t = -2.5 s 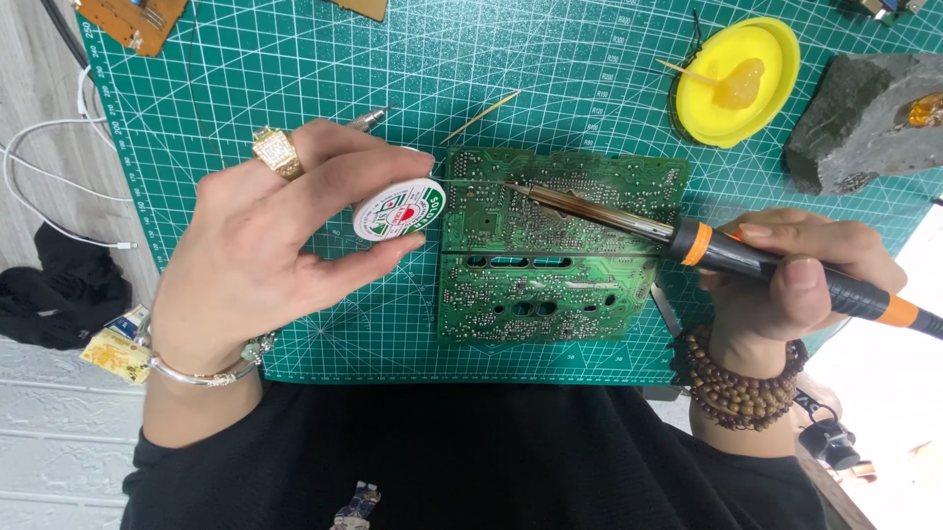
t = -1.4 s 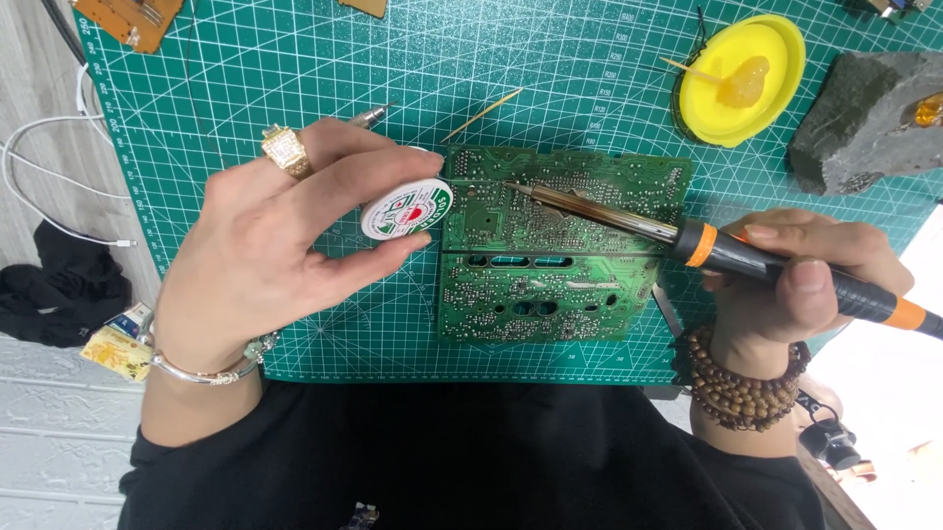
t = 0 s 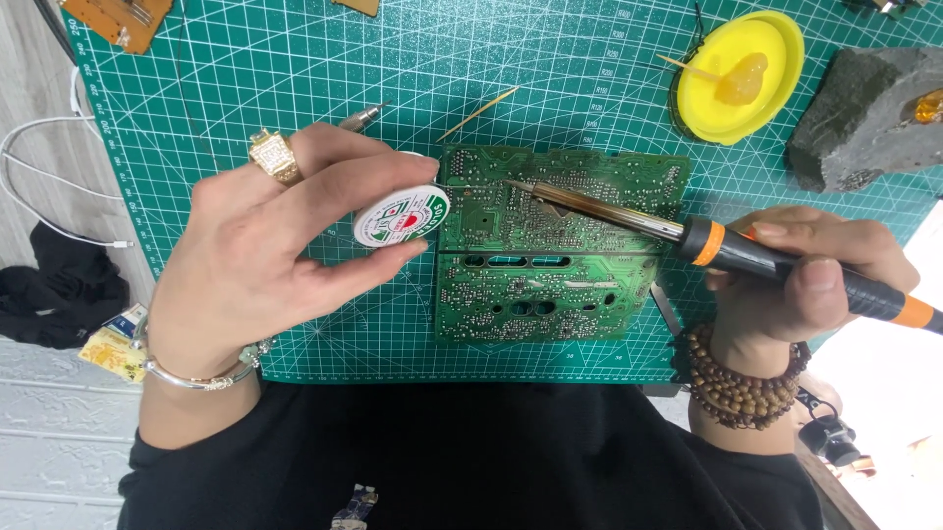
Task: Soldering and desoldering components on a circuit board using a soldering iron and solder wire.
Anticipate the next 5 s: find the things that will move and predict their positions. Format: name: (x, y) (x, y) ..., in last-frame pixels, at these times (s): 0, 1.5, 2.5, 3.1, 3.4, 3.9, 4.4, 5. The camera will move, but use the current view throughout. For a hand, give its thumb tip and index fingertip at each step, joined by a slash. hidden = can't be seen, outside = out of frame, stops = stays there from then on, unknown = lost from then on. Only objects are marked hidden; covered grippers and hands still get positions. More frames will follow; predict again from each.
white solder wire spool with green and red label: (401, 215) (392, 199) (395, 202) (390, 202) stops
left hand: (418, 239)/(415, 174) (409, 227)/(402, 156) (409, 228)/(407, 156) (405, 231)/(403, 157) stops

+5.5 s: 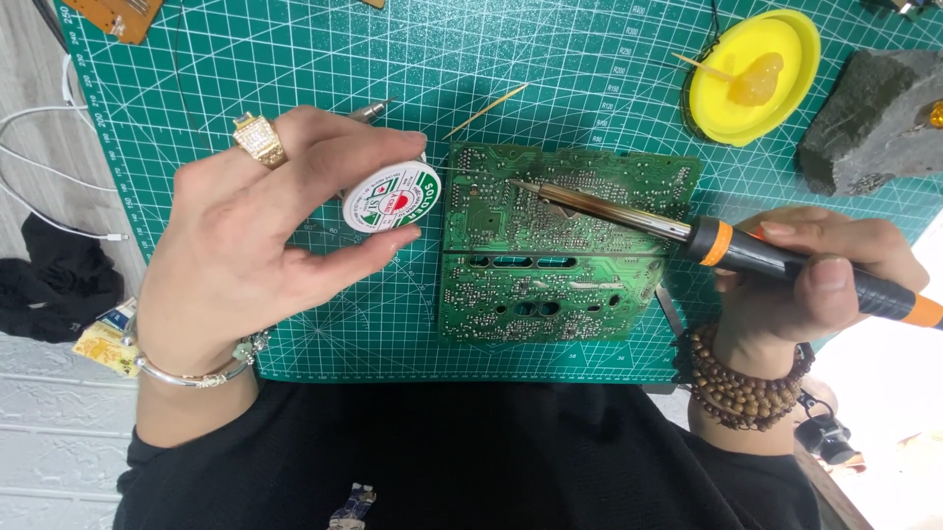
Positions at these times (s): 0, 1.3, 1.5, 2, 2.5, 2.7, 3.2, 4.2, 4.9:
white solder wire spool with green and red label: (390, 196) (387, 195) (386, 194) (382, 191) (381, 186) (379, 186) (368, 170) (339, 142) (354, 156)
black and orange soldering iron: (738, 249) (729, 249) (728, 250) (724, 252) (726, 252) (714, 250) (776, 249) (941, 377) (845, 279)
left hand: (407, 227)/(401, 152) (409, 226)/(399, 150) (409, 225)/(400, 147) (407, 217)/(398, 143) (405, 214)/(396, 135) (404, 218)/(395, 137) (393, 208)/(384, 126) (393, 178)/(313, 99) (393, 188)/(356, 105)
right hand: (829, 262)/(792, 241) (827, 259)/(789, 241) (826, 258)/(786, 241) (818, 261)/(780, 243) (822, 264)/(783, 246) (809, 259)/(776, 244) (871, 254)/(823, 247) outside outside/(892, 279)

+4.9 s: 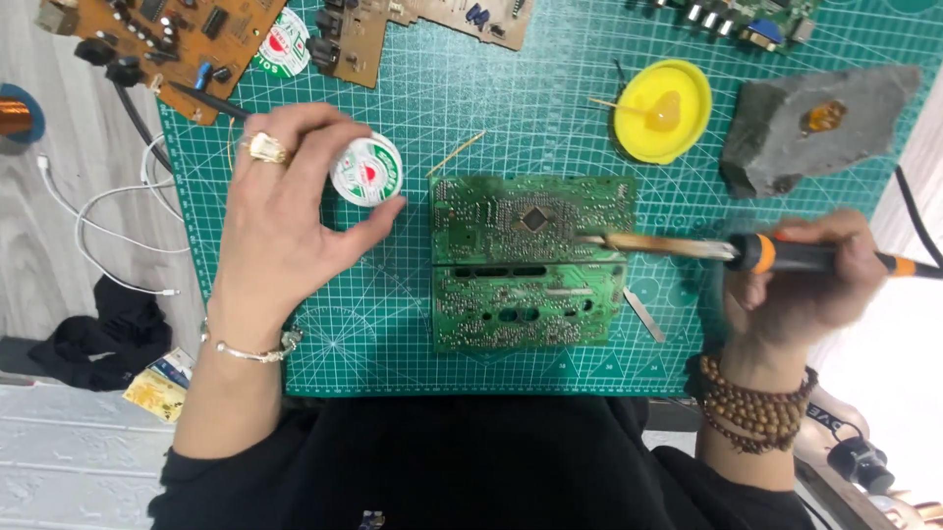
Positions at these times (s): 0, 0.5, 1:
white solder wire spool with green and red label: (365, 169) (377, 154) (380, 117)
left hand: (395, 195)/(367, 131) (406, 183)/(384, 103) (412, 143)/(408, 131)

